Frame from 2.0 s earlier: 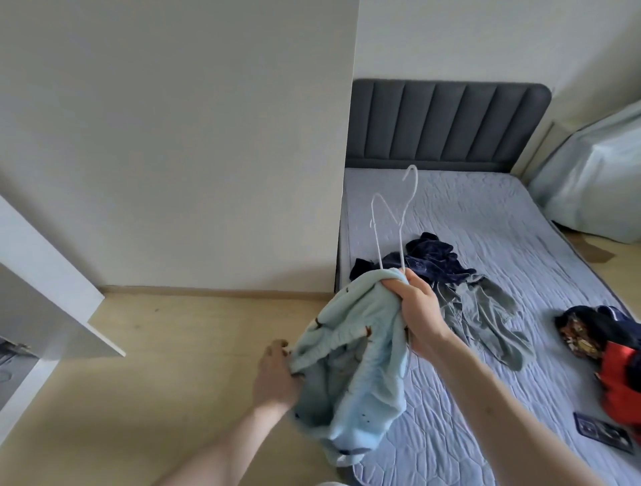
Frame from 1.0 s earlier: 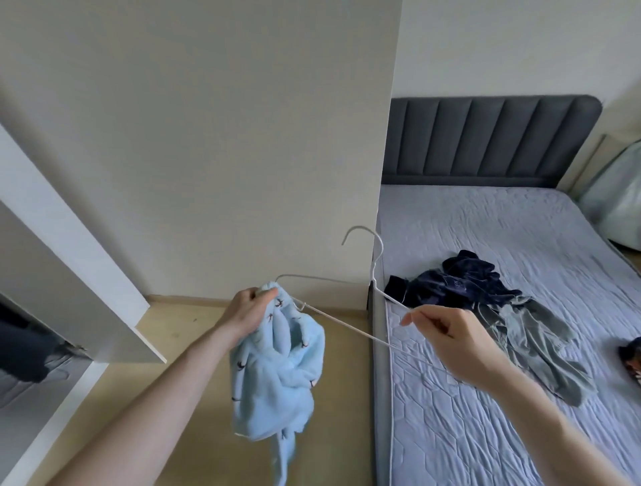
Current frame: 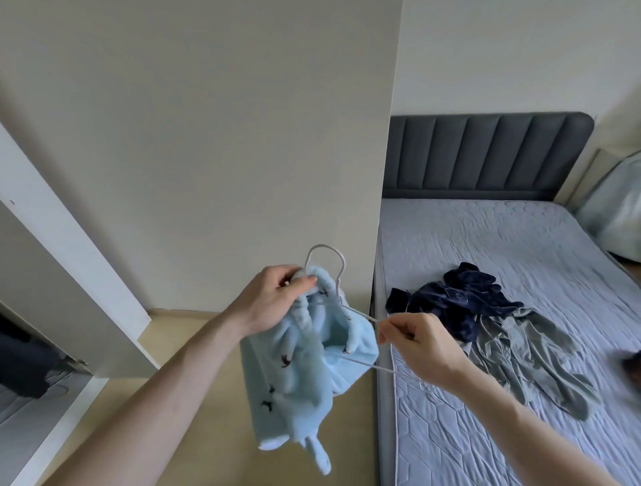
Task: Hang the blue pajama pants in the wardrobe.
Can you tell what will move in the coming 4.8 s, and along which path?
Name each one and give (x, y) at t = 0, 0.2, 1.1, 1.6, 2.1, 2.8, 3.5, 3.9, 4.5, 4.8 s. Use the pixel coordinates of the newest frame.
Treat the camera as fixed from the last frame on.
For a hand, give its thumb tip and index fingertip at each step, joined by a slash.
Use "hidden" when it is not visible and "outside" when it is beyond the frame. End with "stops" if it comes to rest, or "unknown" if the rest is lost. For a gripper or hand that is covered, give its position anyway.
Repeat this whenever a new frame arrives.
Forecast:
light blue patterned pajama pants: (302, 366) (316, 372) (291, 350) (286, 351) (290, 340) (321, 336) (316, 331) (321, 320) (283, 304) (202, 326)
white wire hanger: (339, 319) (352, 322) (354, 261) (342, 246) (303, 259) (312, 224) (304, 195) (287, 209) (189, 223) (90, 247)
left hand: (311, 276)/(305, 293) (322, 294)/(329, 295) (314, 239)/(302, 255) (301, 226)/(294, 238) (261, 245)/(249, 260) (276, 238)/(267, 255) (296, 214)/(289, 236) (327, 228)/(283, 244) (214, 236)/(203, 258) (128, 256)/(110, 286)
right hand: (385, 324)/(384, 346) (395, 323)/(401, 348) (356, 343)/(368, 334) (371, 324)/(372, 331) (453, 276)/(440, 286) (358, 271)/(351, 262) (394, 235)/(394, 254) (377, 240)/(382, 263) (308, 254)/(332, 266) (235, 266)/(257, 275)

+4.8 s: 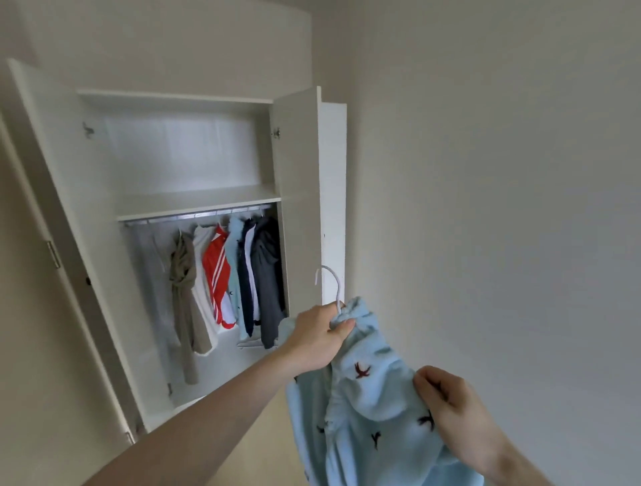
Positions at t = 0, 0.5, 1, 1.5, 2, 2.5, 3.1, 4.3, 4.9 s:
light blue patterned pajama pants: (366, 411) (250, 335) (207, 308) (212, 286) (196, 281) (166, 286) (157, 289) hidden (178, 280)
white wire hanger: (339, 303) (250, 254) (220, 243) (200, 236) (179, 242) (161, 247) (143, 257) hidden hidden
brown knotted garment: (184, 296) (184, 296) (184, 296) (184, 296) (184, 296) (184, 296) (179, 265) (203, 263) (199, 266)
left hand: (353, 320)/(333, 332) (259, 269)/(254, 273) (226, 269)/(204, 252) (215, 249)/(203, 246) (187, 248)/(187, 244) (159, 262)/(162, 255) (144, 269)/(151, 261) unknown
right hand: (420, 383)/(435, 409) (293, 308)/(292, 325) (235, 287)/(236, 299) (229, 270)/(232, 277) (204, 266)/(202, 268) (203, 256)/(199, 255) (182, 267)/(172, 261) (202, 252)/(196, 254) (198, 250)/(199, 253)

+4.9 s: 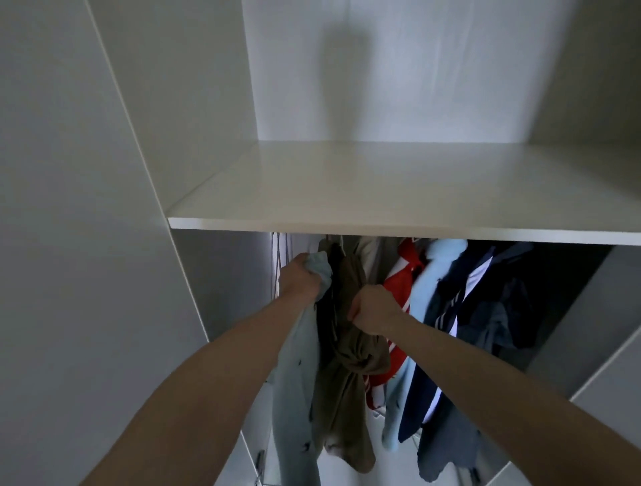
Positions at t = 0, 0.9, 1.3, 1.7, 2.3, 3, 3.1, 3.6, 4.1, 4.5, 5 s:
light blue patterned pajama pants: (297, 381) (320, 357) (316, 358) (321, 354) (324, 350) (316, 350) (314, 349) (302, 348) (310, 339) (307, 333) (307, 324)
brown knotted garment: (351, 356) (362, 350) (362, 352) (363, 352) (368, 351) (351, 349) (348, 351) (337, 356) (349, 357) (351, 356) (353, 351)
left hand: (308, 268)/(309, 262) (331, 258)/(327, 246) (325, 266)/(326, 252) (328, 255)/(339, 244) (335, 248)/(326, 242) (315, 293)/(298, 277) (315, 291)/(302, 279) (312, 283)/(309, 288) (309, 279)/(310, 280) (294, 275)/(293, 268) (264, 263)/(268, 269)
right hand: (358, 310)/(357, 315) (371, 314)/(357, 316) (374, 315)/(359, 316) (374, 319)/(358, 317) (378, 320)/(360, 317) (356, 314)/(342, 305) (351, 311)/(338, 301) (327, 314)/(318, 295) (333, 315)/(330, 305) (338, 308)/(334, 311) (339, 304)/(337, 311)

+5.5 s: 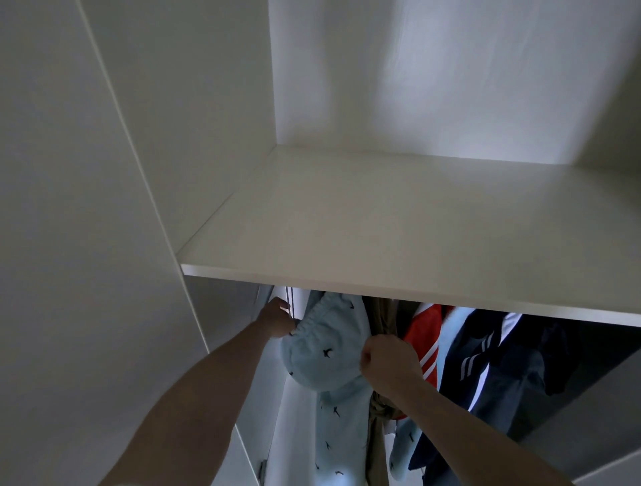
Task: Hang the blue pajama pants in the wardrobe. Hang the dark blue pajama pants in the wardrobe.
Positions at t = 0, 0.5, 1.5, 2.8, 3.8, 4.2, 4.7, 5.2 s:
light blue patterned pajama pants: (334, 381) (332, 389) (330, 410) (310, 435) hidden hidden hidden hidden
white wire hanger: (291, 303) (295, 312) (294, 325) outside hidden hidden hidden hidden
brown knotted garment: (382, 401) (377, 403) (369, 414) (356, 424) hidden hidden hidden hidden
left hand: (292, 323)/(291, 315) (304, 323)/(300, 338) (266, 347)/(280, 354) outside unknown
right hand: (365, 348)/(367, 358) (367, 349)/(367, 359) (351, 376)/(348, 359) outside unknown

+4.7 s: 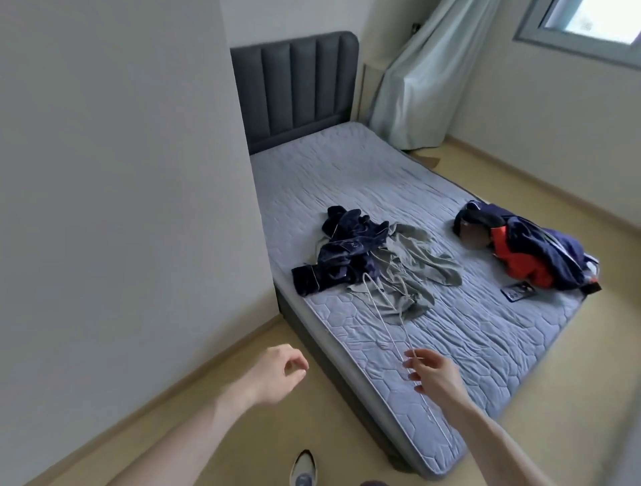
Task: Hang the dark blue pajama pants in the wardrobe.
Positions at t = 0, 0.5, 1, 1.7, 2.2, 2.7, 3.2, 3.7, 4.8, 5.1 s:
white wire hanger: (403, 351) (416, 300) (398, 248) (382, 254) (405, 237) (420, 269) (388, 311) (343, 328) outside outside
dark blue velvet pajama pants: (343, 251) (343, 251) (343, 251) (350, 248) (340, 242) (345, 304) (350, 377) (285, 415) outside outside
left hand: (305, 372)/(307, 374) (334, 296)/(335, 297) (329, 251)/(330, 251) (341, 259)/(338, 257) (352, 190)/(350, 200) (386, 198)/(385, 205) (264, 324)/(269, 317) (172, 458)/(177, 481) outside outside
right hand: (415, 362)/(405, 360) (427, 308)/(417, 305) (407, 256)/(402, 257) (385, 262)/(383, 264) (404, 257)/(405, 255) (408, 285)/(423, 281) (387, 342)/(412, 334) (347, 360)/(375, 350) (286, 459)/outside (247, 483)/outside

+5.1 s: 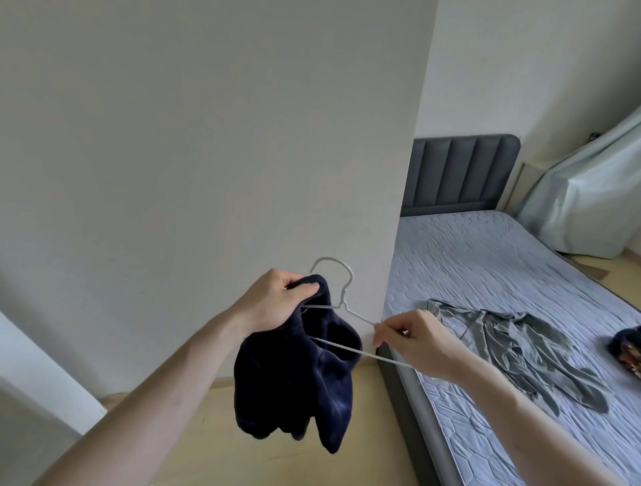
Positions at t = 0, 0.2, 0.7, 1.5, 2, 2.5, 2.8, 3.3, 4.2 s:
white wire hanger: (343, 326) (353, 325) (373, 326) (357, 271) (333, 260) (317, 267) (324, 269) (325, 266) (300, 267)
dark blue velvet pajama pants: (295, 371) (317, 376) (310, 389) (286, 366) (293, 368) (301, 372) (304, 375) (297, 343) (327, 368)
left hand: (314, 284)/(308, 304) (334, 290)/(328, 299) (328, 292)/(311, 305) (306, 248)/(292, 261) (284, 243)/(272, 258) (268, 277)/(247, 286) (284, 283)/(266, 295) (286, 264)/(251, 280) (277, 282)/(280, 296)
right hand: (378, 322)/(377, 345) (381, 324)/(392, 352) (397, 330)/(402, 352) (349, 360)/(343, 328) (375, 373)/(391, 380) (456, 303)/(445, 300) (377, 275)/(361, 263) (422, 295)/(408, 271) (324, 287)/(335, 299)

